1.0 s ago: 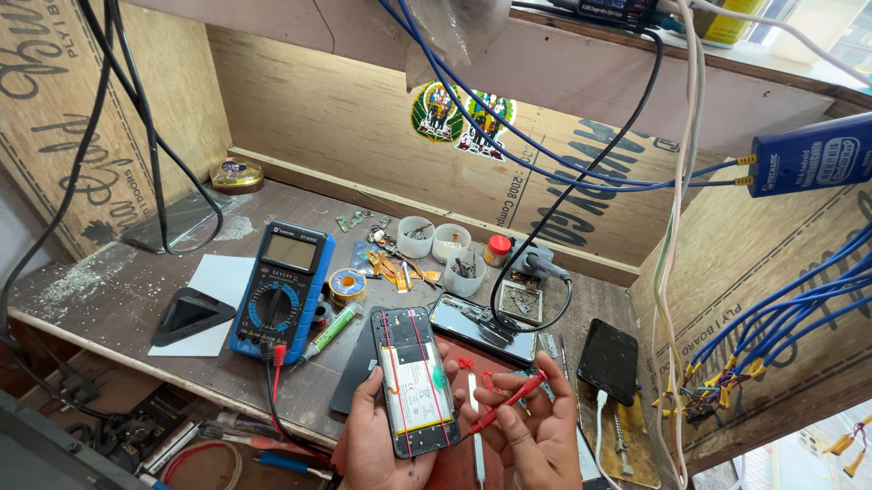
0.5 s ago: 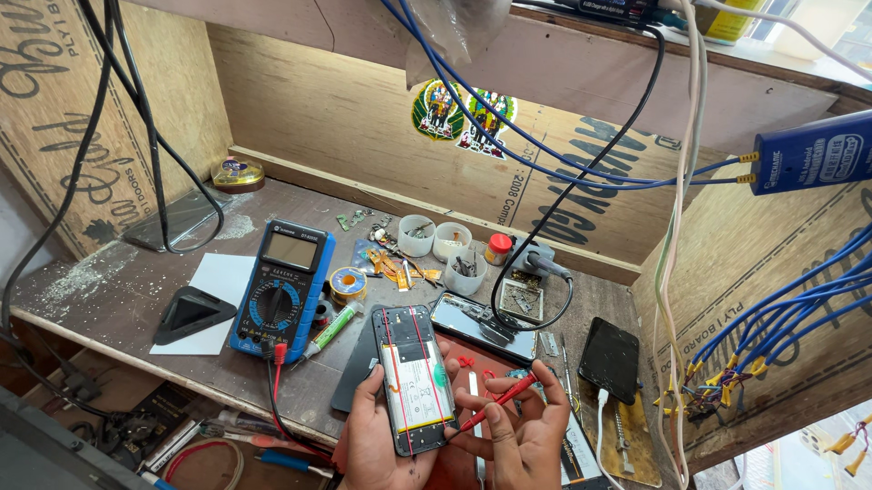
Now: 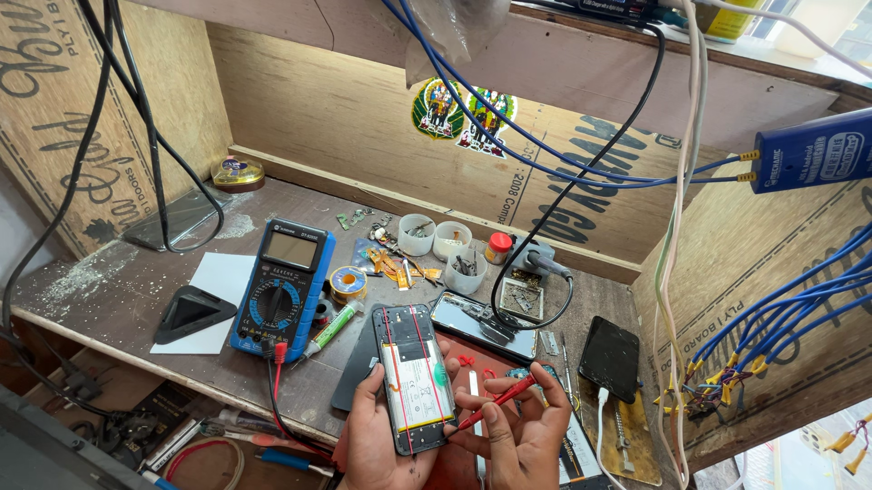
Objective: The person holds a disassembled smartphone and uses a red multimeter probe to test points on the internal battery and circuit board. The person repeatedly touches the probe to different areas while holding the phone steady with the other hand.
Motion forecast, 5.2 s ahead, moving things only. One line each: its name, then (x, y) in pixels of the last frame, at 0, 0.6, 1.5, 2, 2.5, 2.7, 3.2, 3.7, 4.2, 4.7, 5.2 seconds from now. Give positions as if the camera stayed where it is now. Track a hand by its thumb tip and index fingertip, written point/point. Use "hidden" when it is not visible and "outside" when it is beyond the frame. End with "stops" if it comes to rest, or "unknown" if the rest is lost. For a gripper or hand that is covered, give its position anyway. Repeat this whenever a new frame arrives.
disassembled smartphone with white battery and red bands: (414, 378) (414, 377) (418, 379) (415, 377) (417, 378) (417, 378) (432, 403) (415, 446) (432, 448) (417, 443) (387, 446)
red probe-like screwdriver: (496, 404) (466, 424) (477, 413) (482, 411) (475, 423) (528, 441) hidden hidden hidden (518, 483) (510, 467)
left hand: (376, 360)/(434, 339) (375, 364)/(426, 346) (384, 362)/(431, 337) (381, 362)/(424, 336) (382, 362)/(429, 338) (382, 363)/(426, 337) (395, 389)/(446, 360) (377, 436)/(436, 403) (388, 430)/(456, 407) (369, 426)/(438, 399) (340, 437)/(393, 386)
right hand: (490, 397)/(534, 361) (463, 438)/(483, 402) (490, 420)/(511, 386) (476, 432)/(508, 398) (486, 418)/(512, 396) (544, 426)/(554, 399) (514, 467)/(533, 439) outside outside/(542, 489) outside/(522, 463) (502, 482)/(519, 446)

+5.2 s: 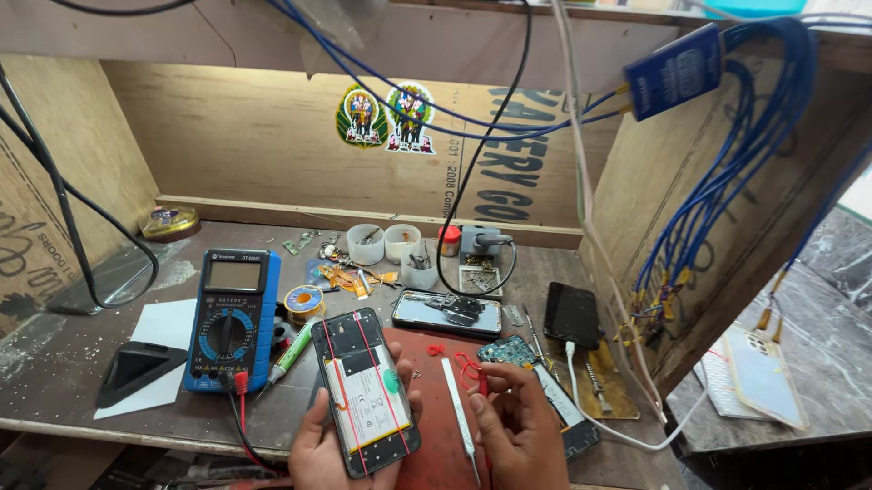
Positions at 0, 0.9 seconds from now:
disassembled smartphone with white battery and red bands: (365, 391) (365, 371)
red probe-like screwdriver: (482, 388) (426, 346)
left hand: (319, 390)/(361, 338) (324, 366)/(372, 332)
right hand: (478, 401)/(487, 369) (421, 362)/(420, 332)

